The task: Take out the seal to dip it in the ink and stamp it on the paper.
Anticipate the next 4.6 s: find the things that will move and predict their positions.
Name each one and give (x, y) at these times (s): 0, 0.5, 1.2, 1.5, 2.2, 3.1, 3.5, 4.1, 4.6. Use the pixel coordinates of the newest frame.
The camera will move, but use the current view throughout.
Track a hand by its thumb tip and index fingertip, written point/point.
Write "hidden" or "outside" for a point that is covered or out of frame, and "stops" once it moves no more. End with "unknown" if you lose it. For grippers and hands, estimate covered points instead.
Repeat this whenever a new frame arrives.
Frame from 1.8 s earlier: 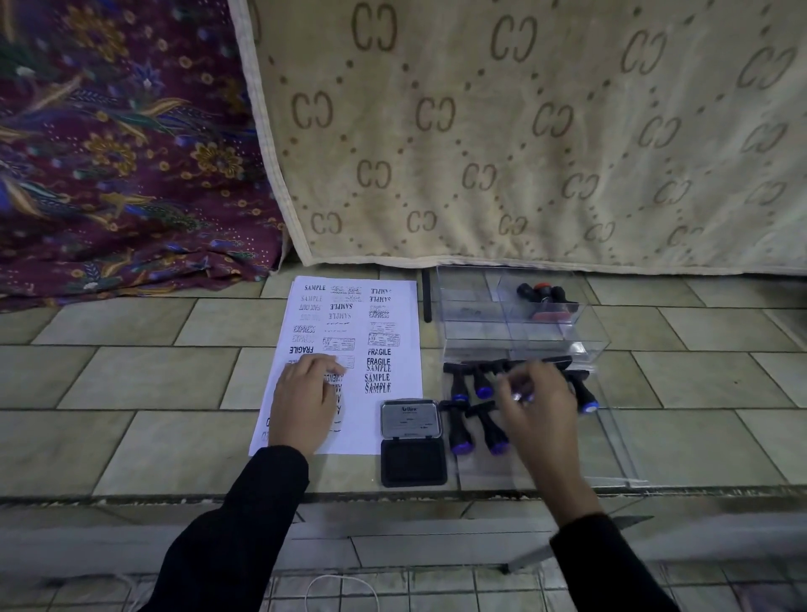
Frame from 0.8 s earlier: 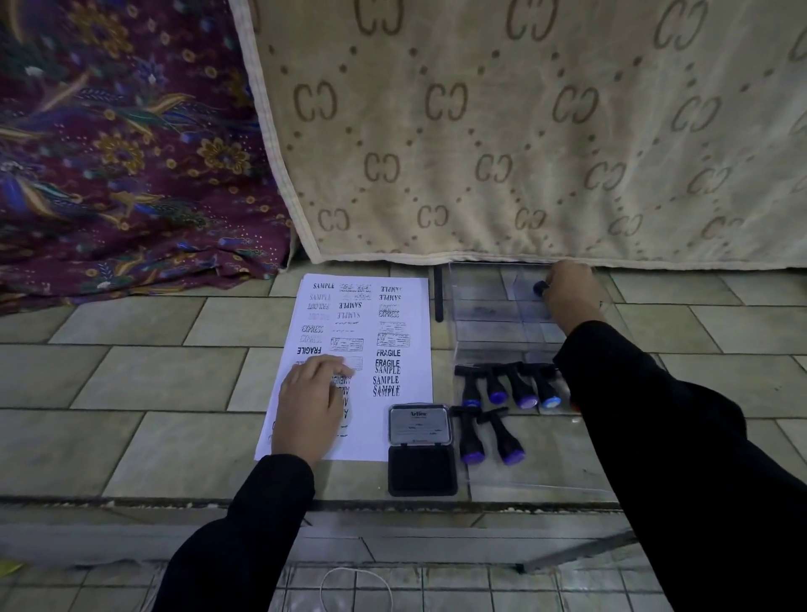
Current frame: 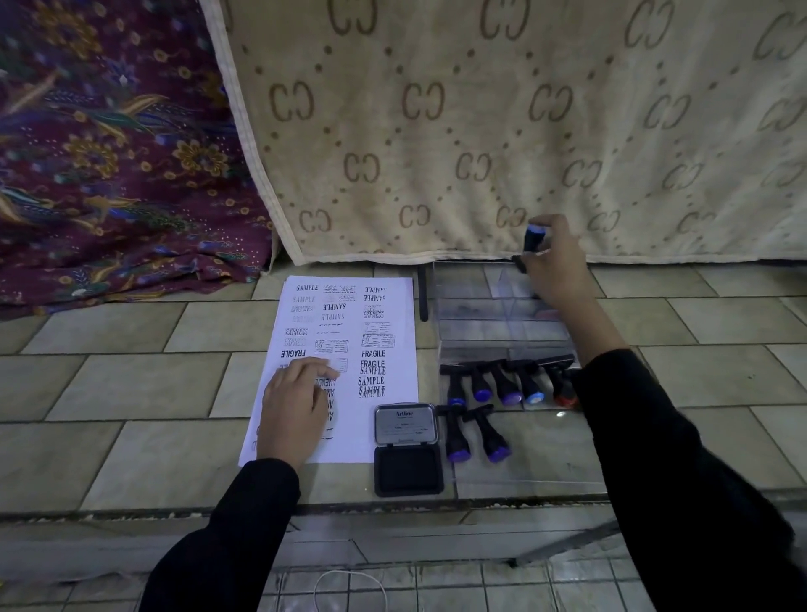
black stamp with light blue cap: (531, 246) (420, 386) (408, 429) (408, 452) (400, 454) (352, 371) (338, 374) (337, 374) (414, 357)
left hand: (312, 392)/(336, 379) (312, 392)/(334, 379) (311, 392)/(334, 379) (317, 388)/(338, 378) (334, 400)/(337, 378) (292, 398)/(318, 359) stops
right hand: (527, 255)/(534, 225) (424, 392)/(415, 355) (406, 431)/(406, 414) (405, 452)/(397, 436) (393, 455)/(391, 440) (349, 366)/(347, 349) (340, 370)/(335, 351) (341, 376)/(337, 358) (410, 353)/(417, 331)

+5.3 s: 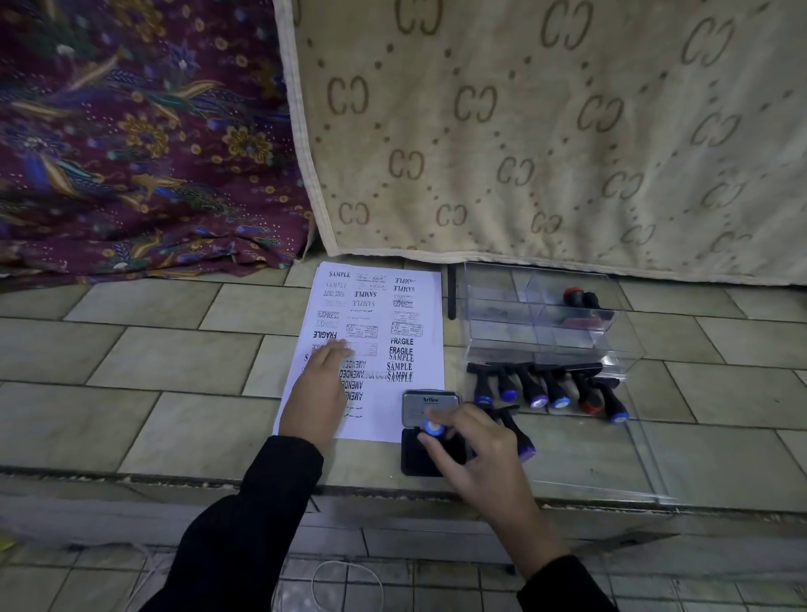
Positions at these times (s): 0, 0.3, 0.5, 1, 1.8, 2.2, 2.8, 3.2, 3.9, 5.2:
black stamp with light blue cap: (432, 433) (432, 438) (429, 436) (431, 426) (380, 373) (380, 373) (394, 353) (536, 330) (541, 429) (540, 435)
right hand: (424, 431)/(428, 419) (422, 435)/(427, 425) (421, 431)/(426, 422) (423, 424)/(430, 414) (377, 370)/(383, 364) (377, 370)/(382, 366) (392, 347)/(399, 336) (533, 344)/(548, 344) (536, 456)/(549, 454) (579, 294)/(575, 295)

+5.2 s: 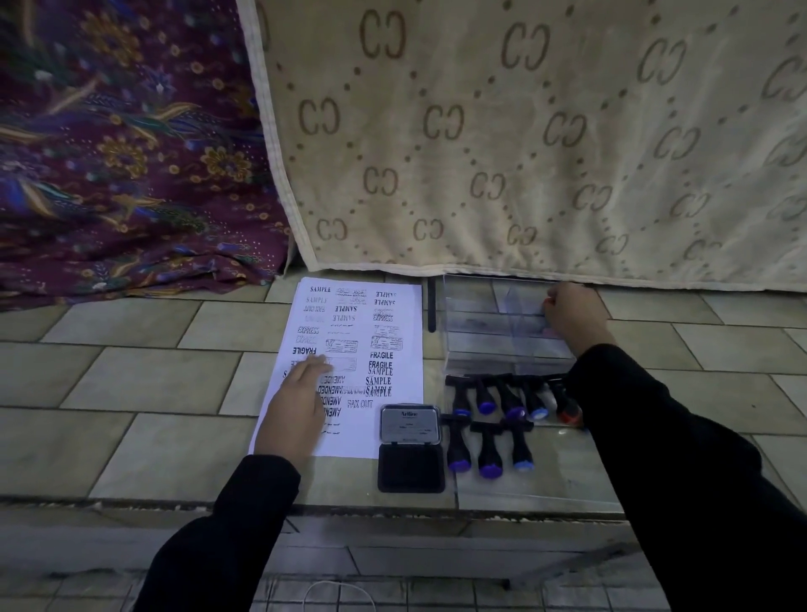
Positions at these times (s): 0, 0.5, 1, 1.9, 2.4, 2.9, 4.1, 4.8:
black stamp with red cap: (551, 298) (540, 301) (542, 301) (453, 388) (418, 444) (415, 450) (417, 437) (353, 402)
left hand: (305, 395)/(330, 367) (303, 396)/(330, 366) (303, 395)/(330, 367) (299, 390)/(330, 366) (302, 358)/(312, 347) (291, 369)/(308, 354) (298, 376)/(306, 355) (290, 378)/(305, 356)
right hand: (556, 305)/(552, 305) (547, 301)/(552, 303) (549, 304)/(561, 294) (454, 394)/(456, 363) (408, 456)/(402, 424) (397, 458)/(403, 428) (395, 439)/(405, 420) (336, 398)/(347, 381)

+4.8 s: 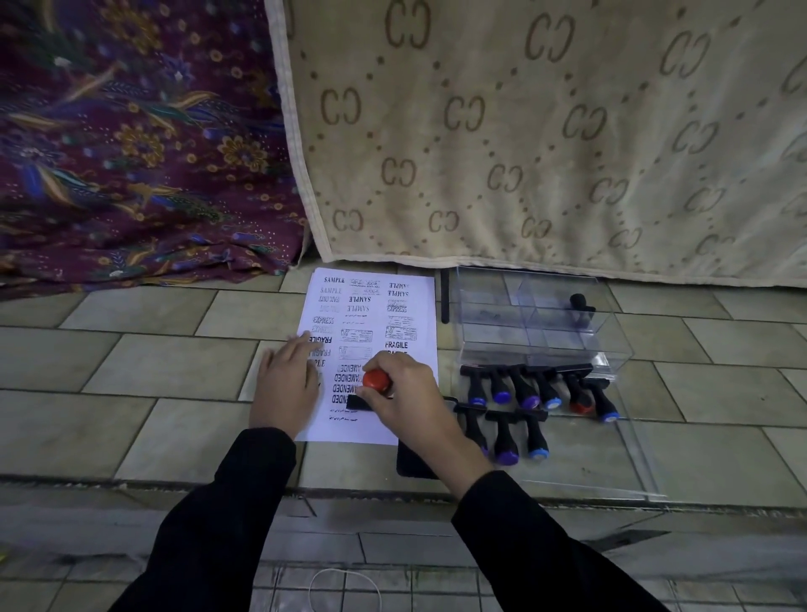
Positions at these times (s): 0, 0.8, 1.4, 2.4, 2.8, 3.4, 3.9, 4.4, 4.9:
black stamp with red cap: (373, 389) (372, 390) (374, 384) (537, 363) (581, 437) (580, 436) (580, 445) stops
black stamp with blue cap: (580, 307) (580, 307) (580, 307) (580, 307) (580, 307) (580, 307) (580, 307) (564, 305) (551, 304)
right hand: (356, 385)/(365, 369) (360, 386)/(363, 366) (360, 378)/(364, 357) (529, 358)/(540, 341) (566, 447)/(577, 439) (568, 443)/(562, 435) (588, 364)/(595, 359) (570, 300)/(578, 299) (559, 301)/(566, 299)

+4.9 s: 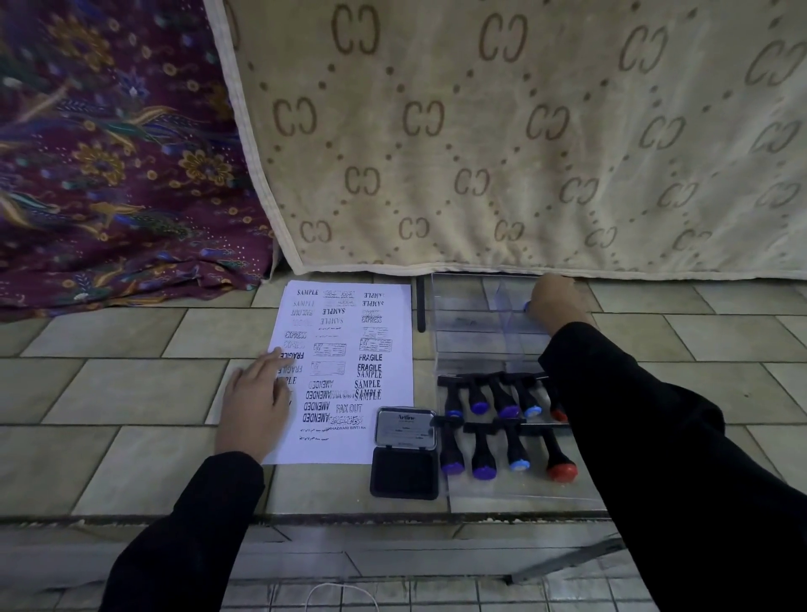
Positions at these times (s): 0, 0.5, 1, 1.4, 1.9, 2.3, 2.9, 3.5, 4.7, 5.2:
black stamp with blue cap: (530, 307) (539, 277) (423, 413) (414, 446) (407, 450) (409, 455) (404, 448) (343, 422) (412, 377) (406, 455)
right hand: (537, 304)/(544, 302) (540, 266)/(542, 252) (434, 401)/(426, 384) (415, 452)/(394, 433) (396, 457)/(392, 437) (395, 460)/(400, 442) (389, 451)/(398, 439) (336, 422)/(346, 422) (405, 371)/(420, 360) (393, 455)/(407, 450)

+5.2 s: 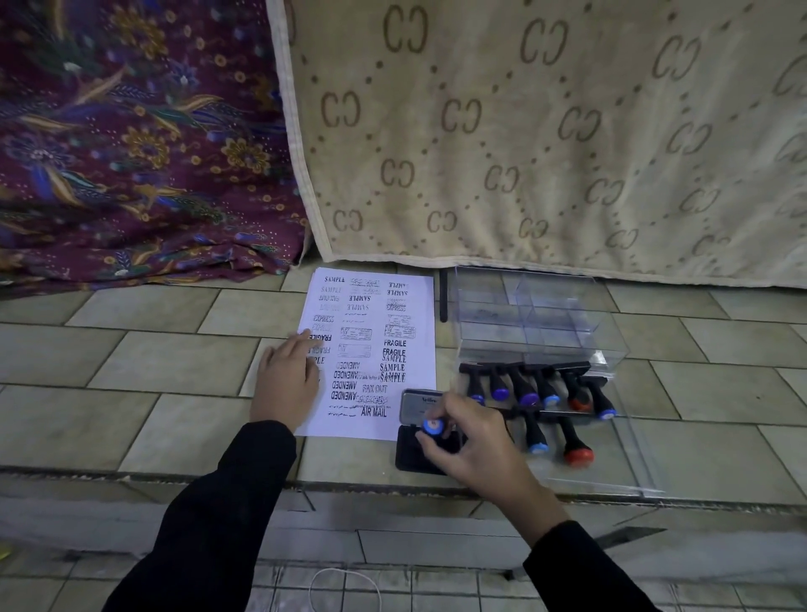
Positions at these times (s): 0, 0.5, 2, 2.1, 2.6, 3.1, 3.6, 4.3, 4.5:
black stamp with blue cap: (432, 432) (429, 432) (370, 411) (376, 410) (563, 327) (604, 426) (605, 434) (610, 432) (611, 407)
right hand: (421, 430)/(435, 426) (417, 430)/(434, 428) (361, 409)/(373, 407) (365, 410)/(377, 404) (563, 338)/(576, 326) (591, 435)/(605, 434) (588, 444)/(602, 435) (597, 436)/(600, 430) (589, 403)/(593, 399)

